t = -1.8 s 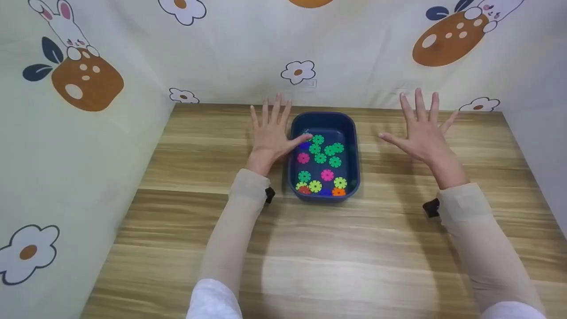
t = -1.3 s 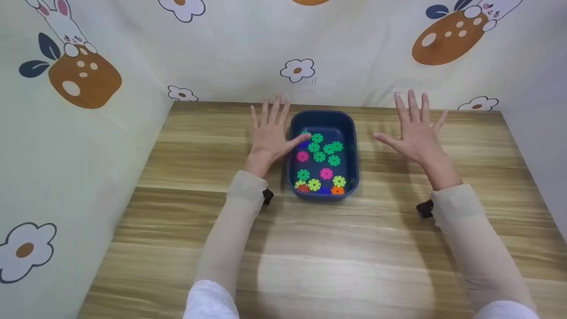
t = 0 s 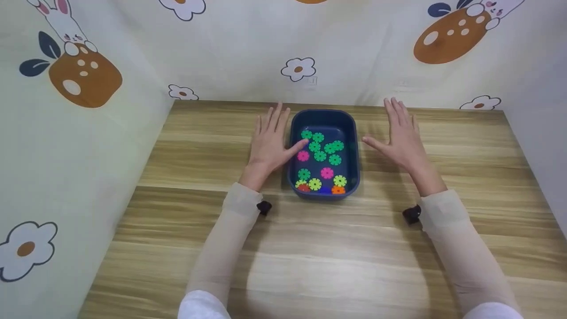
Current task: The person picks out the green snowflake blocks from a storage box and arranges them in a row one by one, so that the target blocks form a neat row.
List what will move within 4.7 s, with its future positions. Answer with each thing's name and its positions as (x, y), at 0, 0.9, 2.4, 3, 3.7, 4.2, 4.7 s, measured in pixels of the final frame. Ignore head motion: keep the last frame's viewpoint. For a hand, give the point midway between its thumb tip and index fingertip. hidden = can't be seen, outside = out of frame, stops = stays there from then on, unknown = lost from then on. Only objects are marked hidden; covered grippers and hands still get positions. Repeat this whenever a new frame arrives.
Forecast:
left hand: (294, 127) (292, 153) (294, 170) stops
right hand: (371, 121) (351, 127) (312, 145) (303, 158) (302, 173) stops

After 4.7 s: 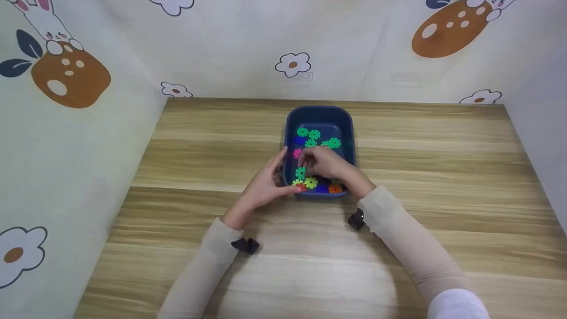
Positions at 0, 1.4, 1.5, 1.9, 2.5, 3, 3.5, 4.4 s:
green snowflake block: (300, 173) (299, 174) (299, 174) (299, 172) (300, 169) (303, 164) (308, 156) (323, 137)
right hand: (299, 174) (297, 172) (297, 172) (297, 169) (297, 166) (300, 160) (305, 152) (323, 134)

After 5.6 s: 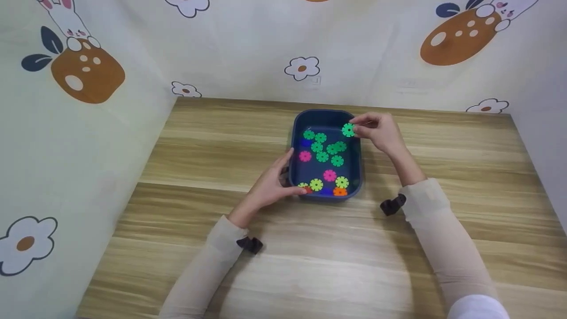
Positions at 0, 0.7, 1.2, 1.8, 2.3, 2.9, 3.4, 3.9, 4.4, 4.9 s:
green snowflake block: (348, 130) (356, 126) (364, 123) (370, 124) (372, 128) (371, 133) stops
right hand: (349, 127) (357, 123) (365, 121) (372, 124) (373, 129) (373, 133) (377, 130) (376, 124) (370, 119) (353, 115)

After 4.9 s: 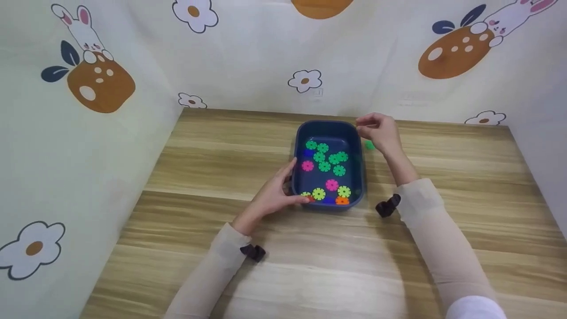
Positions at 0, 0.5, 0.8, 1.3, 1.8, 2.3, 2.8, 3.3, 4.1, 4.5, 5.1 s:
green snowflake block: (322, 148) (322, 148) (322, 148) (322, 148) (322, 147) (318, 153) (318, 159) (317, 158) (314, 154) (317, 148) (327, 142)
right hand: (355, 126) (333, 131) (325, 134) (319, 139) (319, 145) (317, 152) (315, 160) (316, 157) (313, 151) (317, 146) (327, 139)

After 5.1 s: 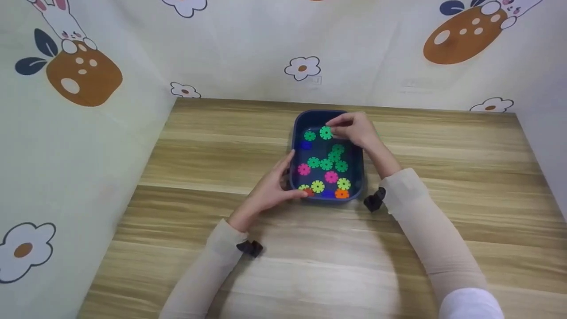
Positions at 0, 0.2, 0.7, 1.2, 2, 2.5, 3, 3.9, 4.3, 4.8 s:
green snowflake block: (326, 133) (331, 130) (351, 123) (378, 123) (387, 132) (386, 134) (385, 136) hidden hidden hidden
right hand: (326, 130) (332, 127) (353, 121) (379, 124) (388, 132) (387, 134) (389, 134) (372, 128) (360, 128) (347, 125)

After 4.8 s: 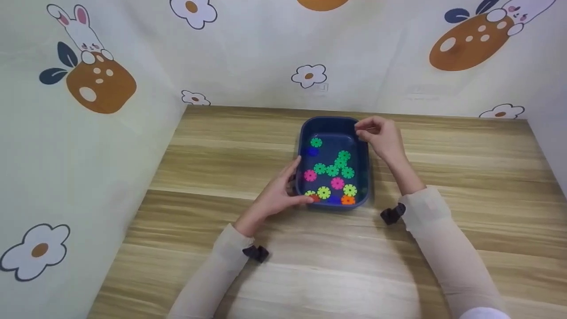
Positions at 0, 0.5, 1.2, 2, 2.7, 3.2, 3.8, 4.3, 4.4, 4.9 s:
right hand: (353, 132) (328, 143) (316, 157) (316, 169) (317, 169) (316, 170) (314, 168) (313, 164) (314, 163) (319, 155)

